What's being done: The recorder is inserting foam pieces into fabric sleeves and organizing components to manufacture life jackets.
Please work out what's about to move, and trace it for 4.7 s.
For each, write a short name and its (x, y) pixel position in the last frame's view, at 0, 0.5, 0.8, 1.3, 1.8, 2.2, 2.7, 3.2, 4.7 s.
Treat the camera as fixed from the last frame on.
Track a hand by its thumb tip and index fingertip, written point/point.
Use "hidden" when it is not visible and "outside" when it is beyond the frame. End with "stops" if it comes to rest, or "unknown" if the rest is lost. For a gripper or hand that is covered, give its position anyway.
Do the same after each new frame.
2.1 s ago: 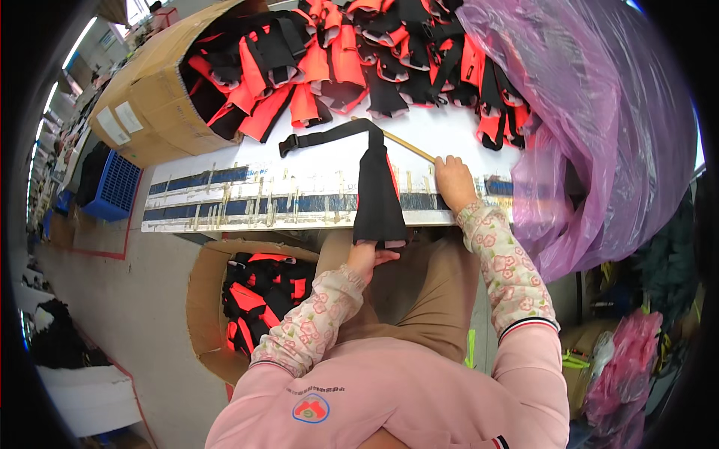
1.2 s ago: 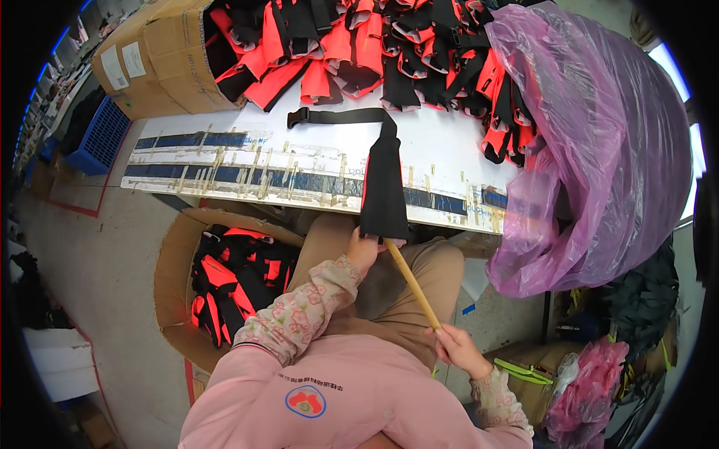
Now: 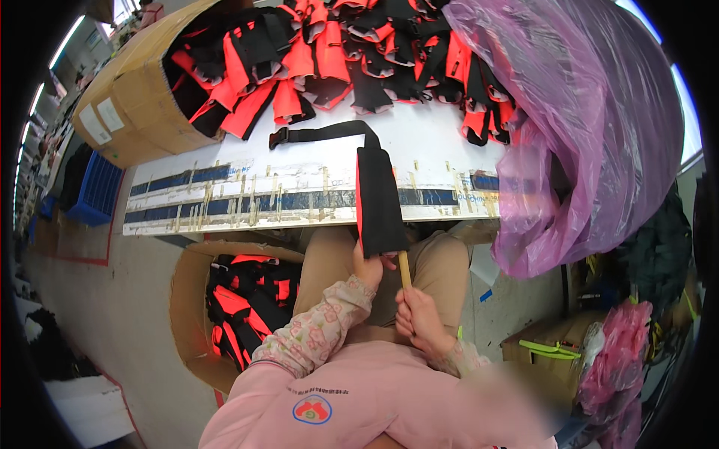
wooden stick: (404, 269) (393, 266) (440, 203) (477, 164) stops
black and red fabric sleeve with strap: (379, 202) (367, 187) (313, 154) (345, 173) (353, 169) (361, 166) (375, 179) (372, 181) (370, 183)
gray foam piece: hidden hidden hidden hidden (496, 202) (424, 245) (373, 240) hidden hidden
left hand: (380, 241)/(387, 239) (370, 226)/(376, 228) (322, 193)/(329, 189) (345, 209)/(353, 207) (351, 205)/(360, 207) (363, 197)/(370, 198) (361, 212)/(378, 209) (382, 227)/(388, 223) (381, 227)/(387, 228)
right hand: (411, 287)/(403, 302) (399, 301)/(395, 313) (469, 263)/(472, 258) (555, 181)/(552, 186) (504, 248)/(505, 250) (475, 277)/(469, 264) (393, 240)/(389, 218) (379, 244)/(378, 243) (380, 243)/(383, 241)

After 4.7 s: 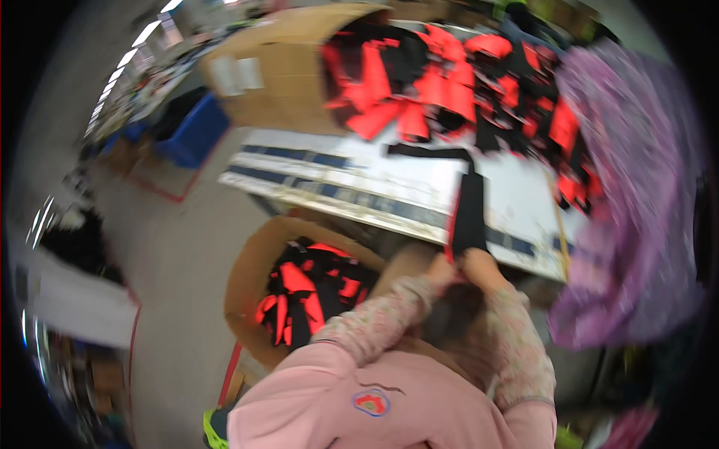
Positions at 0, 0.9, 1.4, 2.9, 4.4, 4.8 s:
black and red fabric sleeve with strap: (467, 216) (460, 215) (455, 211) (451, 264) (319, 274) (319, 274)
black and red fabric sleeve with strap: hidden hidden hidden hidden (511, 166) (465, 221)
left hand: (465, 257)/(469, 260) (451, 257)/(460, 261) (450, 261)/(454, 266) (439, 221)/(458, 212) (452, 225)/(450, 198) (439, 244)/(444, 228)
right hand: (459, 271)/(462, 270) (462, 265)/(462, 255) (456, 260)/(460, 255) (463, 310)/(465, 295) (499, 206)/(496, 199) (453, 259)/(465, 231)

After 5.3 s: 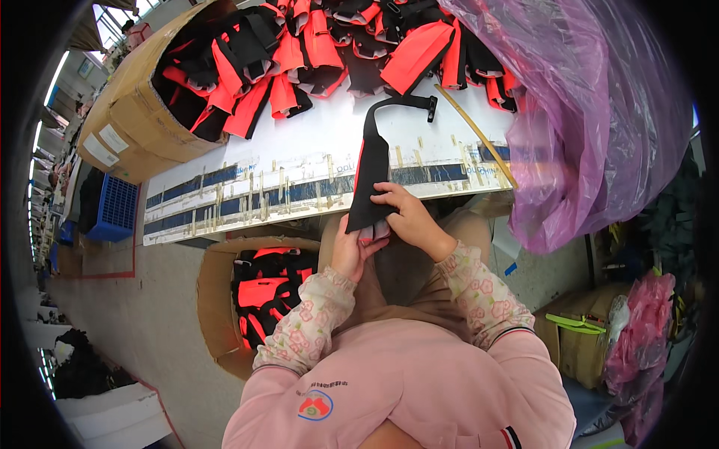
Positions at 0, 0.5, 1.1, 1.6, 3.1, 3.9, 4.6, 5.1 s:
wooden stick: (479, 135) (479, 135) (479, 135) (479, 135) (479, 135) (479, 125) (432, 265) (395, 232)
black and red fabric sleeve with strap: (370, 185) (362, 182) (351, 151) (360, 169) (364, 179) (372, 176) (378, 180) (369, 182)
left hand: (361, 218)/(366, 209) (358, 220)/(364, 210) (340, 160)/(361, 158) (364, 194)/(370, 186) (371, 210)/(383, 209) (374, 204)/(382, 203) (383, 212)/(395, 209) (391, 221)/(398, 221)
right hand: (392, 216)/(377, 197) (380, 206)/(369, 199) (357, 134)/(356, 132) (380, 192)/(359, 163) (341, 188)/(351, 149) (505, 168)/(504, 164) (468, 302)/(458, 312) (401, 233)/(396, 248)

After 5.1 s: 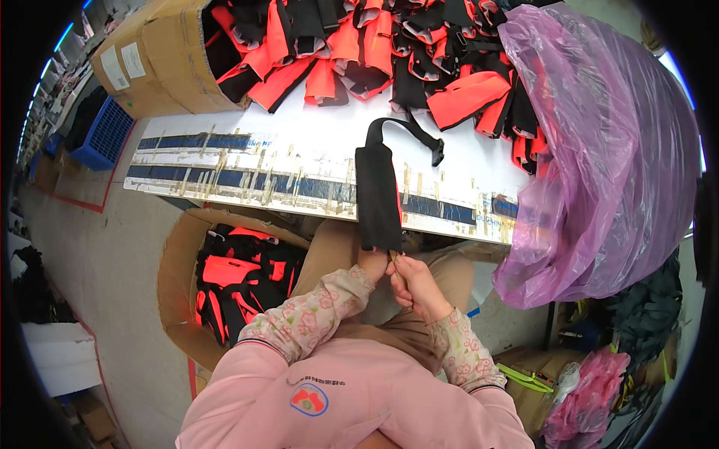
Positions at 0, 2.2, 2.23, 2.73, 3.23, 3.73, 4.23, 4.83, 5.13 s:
wooden stick: (393, 256) (406, 280) (404, 282) (390, 255) (423, 262) (492, 188) stops
black and red fabric sleeve with strap: (379, 198) (373, 185) (373, 189) (384, 199) (366, 172) (360, 173) (355, 176) (370, 178) (373, 173)
gray foam piece: hidden hidden hidden hidden hidden hidden (571, 202) (523, 223) (407, 280)
left hand: (388, 242)/(394, 243) (372, 222)/(376, 215) (374, 224)/(378, 217) (379, 235)/(386, 237) (359, 207)/(364, 215) (357, 212)/(366, 214) (353, 216)/(360, 214) (366, 214)/(375, 211) (364, 206)/(376, 208)
right hand: (401, 259)/(393, 272) (418, 328)/(409, 339) (414, 325)/(405, 336) (395, 259)/(385, 270) (453, 317)/(455, 313) (568, 208)/(569, 204) (563, 223)/(574, 216) (503, 272)/(510, 269) (409, 247)/(408, 232)

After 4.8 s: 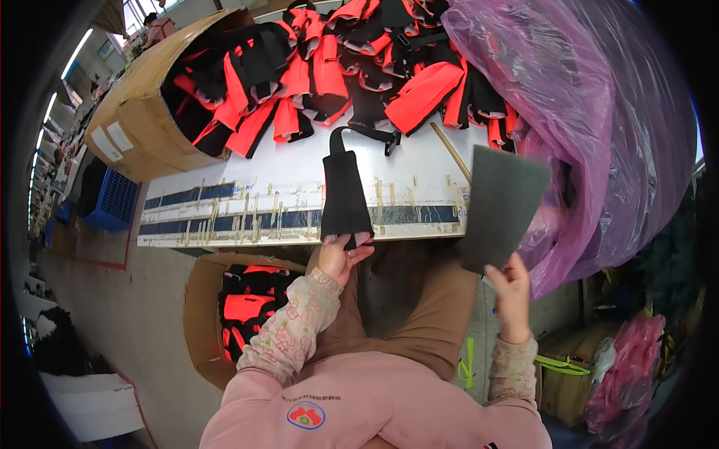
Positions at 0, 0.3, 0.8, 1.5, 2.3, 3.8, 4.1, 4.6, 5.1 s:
black and red fabric sleeve with strap: (345, 200) (344, 196) (334, 194) (351, 207) (362, 204) (346, 199) (345, 195) (339, 204) (345, 215)
gray foam piece: (501, 208) (383, 290) (328, 265) hidden hidden hidden hidden hidden hidden
left hand: (347, 234)/(356, 230) (345, 227)/(357, 226) (340, 228)/(358, 226) (371, 238)/(376, 230) (373, 254)/(369, 239) (354, 246)/(356, 241) (334, 235)/(348, 241) (343, 255)/(348, 256) (351, 256)/(355, 257)
right hand: (491, 264)/(497, 260) (379, 258)/(375, 244) (384, 306)/(353, 273) (374, 247)/(371, 239) (361, 259)/(361, 259) (360, 248)/(354, 242) (355, 248)/(351, 244) (325, 236)/(339, 196) (323, 205)/(336, 168)

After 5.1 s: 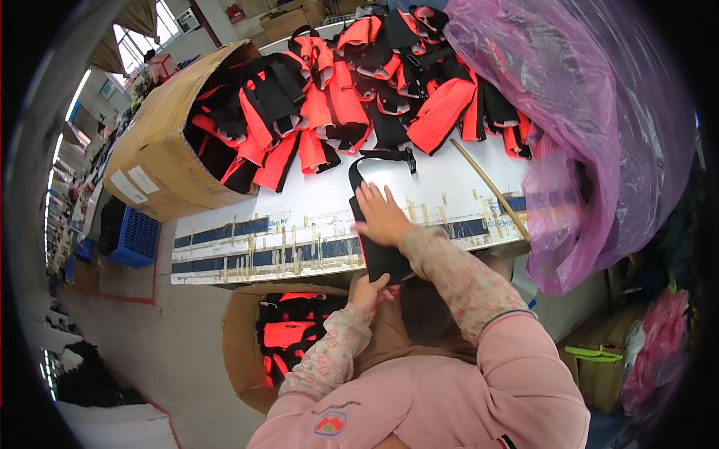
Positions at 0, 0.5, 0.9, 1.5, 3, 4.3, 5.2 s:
black and red fabric sleeve with strap: (381, 238) (388, 229) (393, 261) (368, 269) (284, 342) stops
black and red fabric sleeve with strap: (440, 114) (440, 114) (440, 114) (440, 114) (400, 225) (391, 222) (386, 227)
left hand: (389, 275)/(392, 276) (396, 269)/(405, 277) (341, 236)/(373, 216) (349, 252)/(349, 238) (398, 273)/(410, 263) (386, 270)/(395, 261) (384, 265)/(403, 260)
right hand: (357, 229)/(365, 192) (413, 274)/(409, 263) (441, 282)/(443, 258) (427, 285)/(424, 274) (421, 267)/(416, 248) (408, 262)/(412, 246) (409, 267)/(407, 247)

